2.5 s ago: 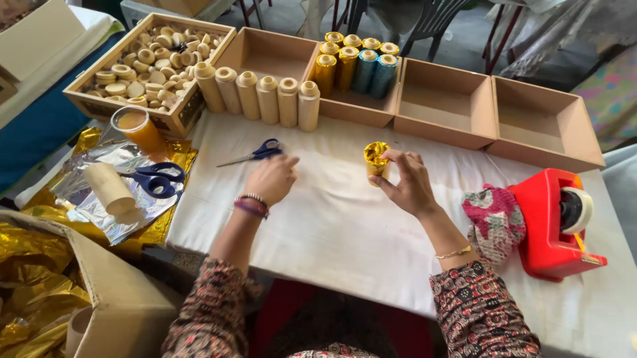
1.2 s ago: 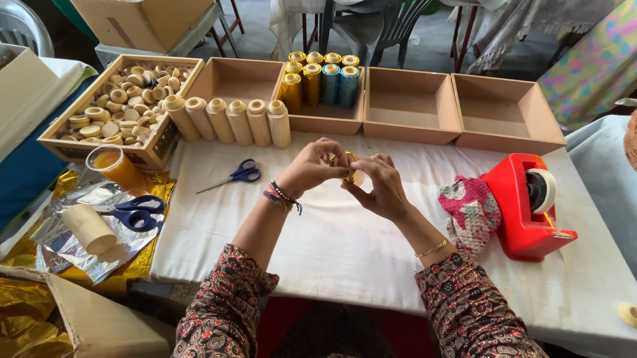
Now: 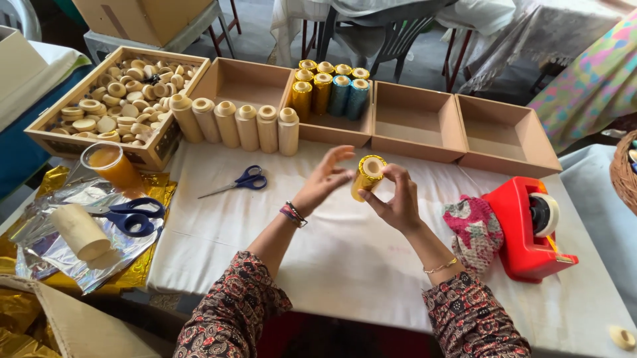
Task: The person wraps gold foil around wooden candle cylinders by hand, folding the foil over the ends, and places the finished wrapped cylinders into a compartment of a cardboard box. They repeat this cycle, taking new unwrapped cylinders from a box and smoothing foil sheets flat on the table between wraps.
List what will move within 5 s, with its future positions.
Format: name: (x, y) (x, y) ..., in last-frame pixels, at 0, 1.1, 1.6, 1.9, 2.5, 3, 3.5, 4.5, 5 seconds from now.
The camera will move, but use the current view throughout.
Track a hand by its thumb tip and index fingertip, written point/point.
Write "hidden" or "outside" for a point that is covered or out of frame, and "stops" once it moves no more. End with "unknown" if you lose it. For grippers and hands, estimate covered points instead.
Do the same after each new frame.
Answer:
gold foil-wrapped cylinder: (367, 177) (370, 178) (384, 183) (393, 178) (388, 182) (391, 172) (363, 177) (333, 96) (317, 100)
left hand: (348, 167)/(345, 148) (359, 192)/(364, 170) (361, 202)/(374, 176) (338, 161)/(361, 172) (362, 197)/(365, 183) (371, 197)/(371, 173) (351, 198)/(350, 179) (351, 196)/(348, 172) (353, 197)/(351, 173)
right hand: (361, 190)/(384, 169) (391, 182)/(388, 161) (385, 201)/(392, 173) (401, 189)/(407, 164) (393, 191)/(399, 160) (387, 178)/(401, 157) (358, 196)/(363, 171) (333, 110)/(342, 89) (317, 109)/(324, 89)

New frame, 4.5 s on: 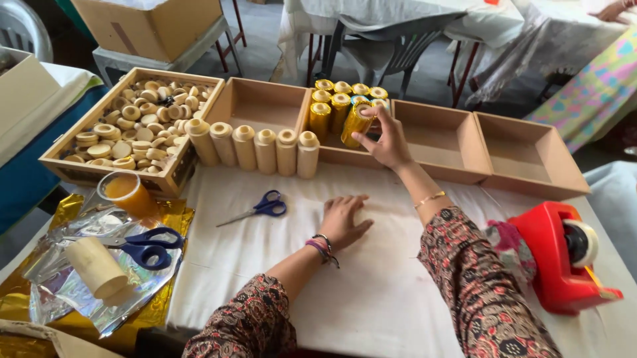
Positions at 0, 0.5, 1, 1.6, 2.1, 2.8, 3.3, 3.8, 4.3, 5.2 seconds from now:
gold foil-wrapped cylinder: (357, 123) (340, 124) (340, 125) (342, 122) stops
wooden cylinder: (308, 155) (308, 155) (308, 155) (308, 155) (308, 155) (308, 155) (308, 155) (308, 155) (308, 155) (393, 227)
small wooden cap: (309, 137) (309, 137) (309, 137) (309, 137) (309, 137) (309, 137) (309, 137) (309, 137) (309, 137) (385, 196)
left hand: (371, 222)/(367, 197) (374, 223)/(371, 198) (375, 224)/(372, 198) (376, 225)/(373, 198) (370, 228)/(369, 205) (331, 286)/(333, 258) (136, 210)/(79, 200) (12, 225)/outside (222, 194)/(211, 173) (388, 193)/(380, 195)
right hand: (353, 134)/(363, 113) (335, 131)/(342, 111) (338, 136)/(341, 113) (337, 137)/(349, 107) (364, 195)/(372, 163) (388, 229)/(384, 206) (393, 230)/(390, 208) (399, 227)/(395, 206) (403, 220)/(401, 203) (392, 243)/(396, 198)

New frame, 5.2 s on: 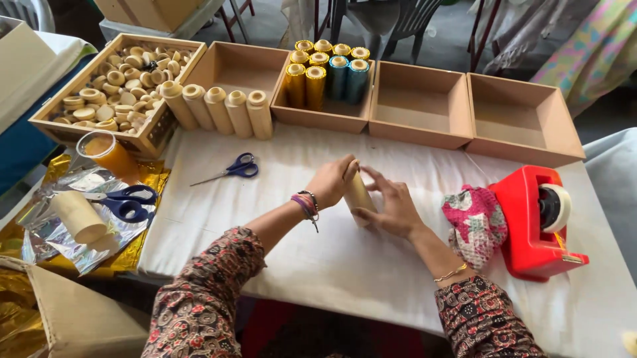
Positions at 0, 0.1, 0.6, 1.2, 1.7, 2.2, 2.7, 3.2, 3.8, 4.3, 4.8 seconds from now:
wooden cylinder: (358, 196) (357, 191) (359, 186) (353, 179) (372, 167) (374, 175) (402, 170) (422, 158) stops
small wooden cap: (352, 165) (342, 165) (302, 165) stops
gold and silver foil sheet: hidden hidden hidden hidden outside (108, 281) (321, 189) (371, 197) (363, 210) (358, 209) (350, 195)
left hand: (355, 162)/(350, 164) (348, 161)/(343, 167) (330, 243)/(344, 204) outside outside unknown
right hand: (353, 210)/(362, 166) (357, 210)/(359, 179) (354, 204)/(364, 173) (353, 197)/(364, 168) (373, 188)/(384, 165) (371, 191)/(383, 168) (395, 181)/(408, 158) (374, 209)/(385, 169) (379, 185)/(386, 160) (394, 180)/(393, 162) (346, 203)/(345, 182)

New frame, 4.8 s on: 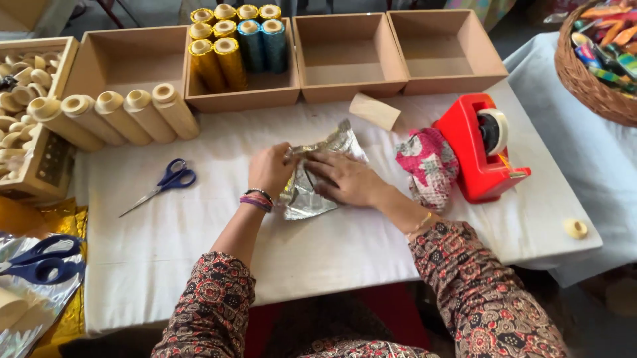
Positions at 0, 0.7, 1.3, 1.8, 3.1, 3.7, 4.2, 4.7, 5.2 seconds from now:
wooden cylinder: (375, 111) (375, 111) (375, 111) (375, 111) (384, 113) (353, 152) (326, 175) (329, 174) (323, 167)
gold and silver foil sheet: (320, 171) (327, 161) (322, 164) (333, 171) (335, 165) (336, 154) (330, 151) (331, 146) (322, 144)
left hand: (299, 157)/(292, 153) (342, 169)/(330, 144) (319, 162)/(307, 136) (315, 166)/(302, 133) (348, 203)/(329, 156) (325, 200)/(309, 134) (305, 220)/(311, 157) (308, 190)/(305, 186) (304, 176)/(304, 159)
right hand: (320, 183)/(312, 161) (340, 177)/(340, 143) (329, 180)/(327, 148) (349, 161)/(338, 147) (389, 125)/(398, 101) (360, 173)/(355, 141) (339, 192)/(334, 161) (337, 191)/(334, 160) (335, 191)/(329, 156)

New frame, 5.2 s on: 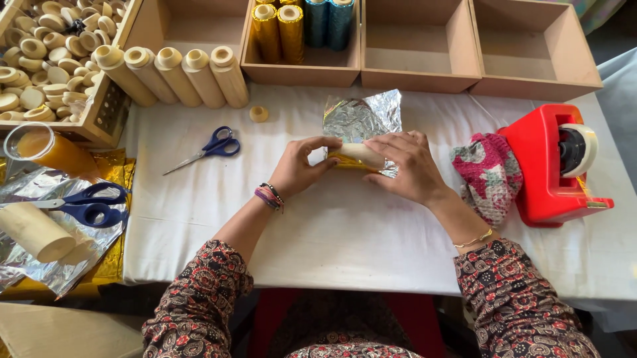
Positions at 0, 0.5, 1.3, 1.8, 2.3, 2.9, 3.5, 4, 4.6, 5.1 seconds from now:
wooden cylinder: (358, 154) (358, 151) (365, 148) (360, 143) (357, 143) (355, 142) (359, 143) (359, 143) (342, 146) (342, 144)
gold and silver foil sheet: (362, 129) (361, 127) (370, 130) (368, 126) (366, 126) (365, 124) (364, 123) (361, 123) (353, 119) (353, 117)
piece of clear tape: hidden hidden hidden (586, 188) (567, 183) (580, 191) (566, 209) hidden hidden hidden
left hand: (336, 160)/(339, 142) (336, 158)/(340, 143) (338, 153)/(340, 143) (333, 148)/(336, 137) (331, 147)/(334, 136) (330, 147)/(332, 136) (333, 145)/(335, 135) stops
right hand: (366, 181)/(367, 143) (364, 166)/(368, 147) (421, 149)/(427, 130) (599, 185)/(601, 182) (585, 182)/(579, 184) (582, 199)/(583, 200) (558, 201)/(563, 201) (379, 179)/(368, 155) (355, 154)/(334, 141) (353, 145)/(330, 133)

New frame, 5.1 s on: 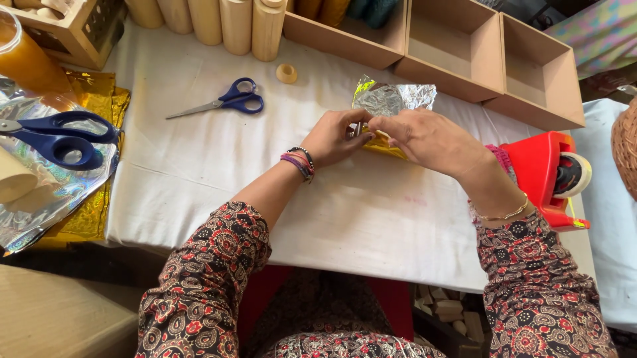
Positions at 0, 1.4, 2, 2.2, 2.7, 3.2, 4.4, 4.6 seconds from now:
wooden cylinder: (378, 134) (378, 134) (386, 131) (386, 131) (392, 134) (395, 139) (402, 141) (408, 136)
gold and silver foil sheet: (394, 109) (392, 112) (399, 120) (399, 119) (406, 120) (408, 124) (415, 129) (417, 130)
left hand: (371, 136)/(372, 125) (373, 131)/(373, 124) (368, 132)/(372, 122) (364, 131)/(373, 119) (369, 130)/(372, 122) (373, 134)/(377, 126) (387, 154)/(398, 128) (385, 148)/(390, 124)
right hand: (390, 138)/(371, 120) (387, 143)/(371, 129) (390, 133)/(378, 114) (392, 133)/(382, 111) (393, 131)/(387, 108) (391, 124)/(387, 106) (403, 143)/(398, 125) (453, 126)/(452, 114)

